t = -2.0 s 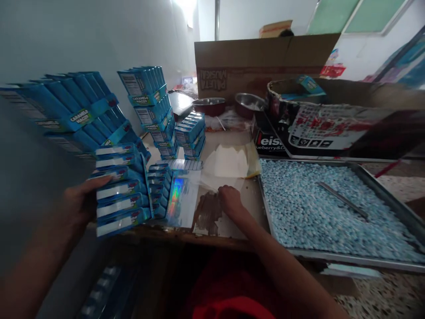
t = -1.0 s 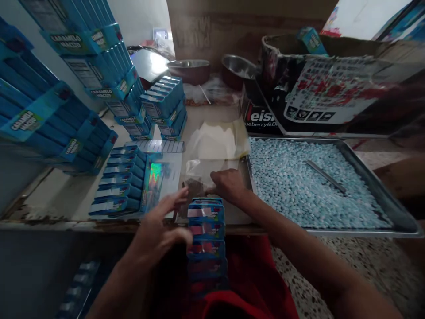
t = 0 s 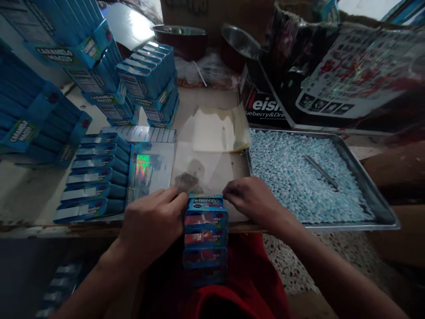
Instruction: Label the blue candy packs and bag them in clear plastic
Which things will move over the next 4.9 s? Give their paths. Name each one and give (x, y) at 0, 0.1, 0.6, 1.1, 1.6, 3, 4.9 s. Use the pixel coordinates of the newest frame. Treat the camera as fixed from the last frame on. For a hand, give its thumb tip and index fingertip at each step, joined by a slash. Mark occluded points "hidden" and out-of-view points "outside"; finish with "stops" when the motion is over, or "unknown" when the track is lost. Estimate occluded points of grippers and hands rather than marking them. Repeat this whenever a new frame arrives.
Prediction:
blue candy pack: (206, 237) (207, 234) (206, 231) (202, 232) (203, 237) (205, 242) (219, 214)
clear plastic bag: (206, 164) (204, 160) (198, 169) (196, 168) (201, 171) (214, 189) (222, 211)
left hand: (182, 199)/(179, 210) (179, 204)/(177, 213) (174, 218)/(174, 216) (175, 206)/(170, 207) (177, 215)/(174, 222) (189, 227)/(188, 237) outside/(182, 241)
right hand: (227, 194)/(224, 198) (229, 196)/(225, 202) (235, 227)/(231, 217) (221, 211)/(218, 208) (227, 219)/(221, 217) (232, 222)/(236, 231) (234, 255)/(236, 231)

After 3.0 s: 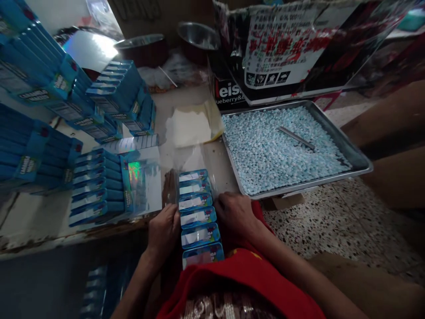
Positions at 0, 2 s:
blue candy pack: (199, 220) (200, 191)
clear plastic bag: (191, 173) (197, 187)
left hand: (178, 209)/(182, 217) (162, 284)/(172, 219)
right hand: (218, 199)/(223, 206) (220, 223)/(218, 203)

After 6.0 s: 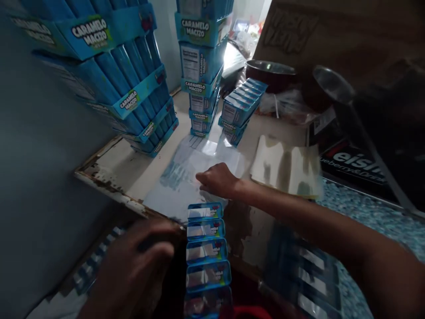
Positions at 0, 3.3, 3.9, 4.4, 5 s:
blue candy pack: (207, 259) (214, 271) (209, 289) (210, 265) (219, 238)
clear plastic bag: (203, 168) (206, 188) (209, 247) (208, 246) (216, 227)
left hand: (176, 237)/(173, 217) (193, 224)/(190, 229) outside (188, 316)/(193, 309) (181, 272)/(179, 260)

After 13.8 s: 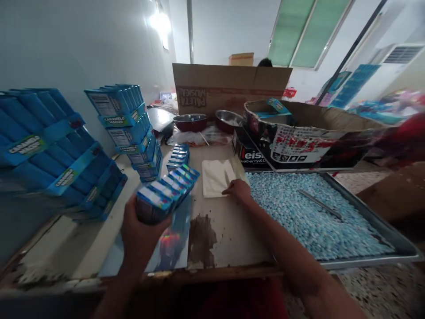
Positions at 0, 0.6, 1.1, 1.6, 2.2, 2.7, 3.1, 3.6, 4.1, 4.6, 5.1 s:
blue candy pack: (167, 192) (170, 281) (172, 292) (172, 292) (172, 292) (168, 284) (171, 284) (171, 281) (177, 288) (176, 298) (173, 283)
clear plastic bag: (169, 237) (163, 214) (159, 213) (164, 207) (163, 210) (145, 210) (149, 207) (157, 203) (171, 205) (173, 207) (180, 209)
left hand: (171, 212)/(141, 193) outside/(159, 288) (133, 301)/(142, 280) (167, 222)/(171, 227) (152, 239)/(150, 247) (148, 237)/(147, 245) (155, 229)/(154, 234) (151, 229)/(151, 234) (159, 236)/(160, 239) (159, 250)/(158, 258) (163, 251)/(164, 255)
right hand: (225, 191)/(229, 191) (187, 210)/(190, 209) (176, 235)/(184, 227) (187, 229)/(194, 225) (192, 234)/(191, 240) (186, 234)/(181, 237) (191, 226)/(190, 231) (193, 237)/(186, 234) (196, 235)/(195, 238) (195, 254)/(197, 258) (201, 236)/(206, 231)

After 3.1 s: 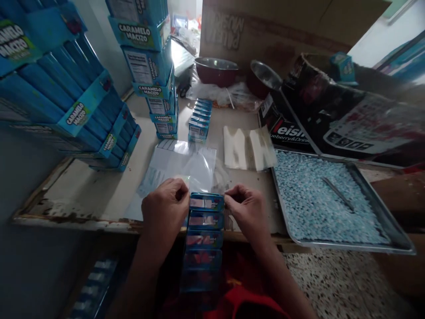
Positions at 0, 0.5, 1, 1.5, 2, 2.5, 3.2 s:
blue candy pack: (203, 241) (204, 240) (200, 240) (200, 247) (197, 236) (198, 237) (201, 250)
clear plastic bag: (198, 173) (204, 170) (202, 172) (203, 173) (210, 176) (211, 177) (211, 229)
left hand: (186, 192)/(186, 197) (184, 192)/(184, 197) (183, 196)/(183, 199) (185, 209)/(182, 215) (189, 210)/(189, 214) (187, 213)/(187, 213) (182, 274)/(176, 282)
right hand: (223, 195)/(223, 200) (226, 206)/(222, 203) (219, 201)/(218, 203) (219, 217)/(220, 221) (224, 203)/(229, 199) (227, 199)/(226, 203) (235, 273)/(241, 283)

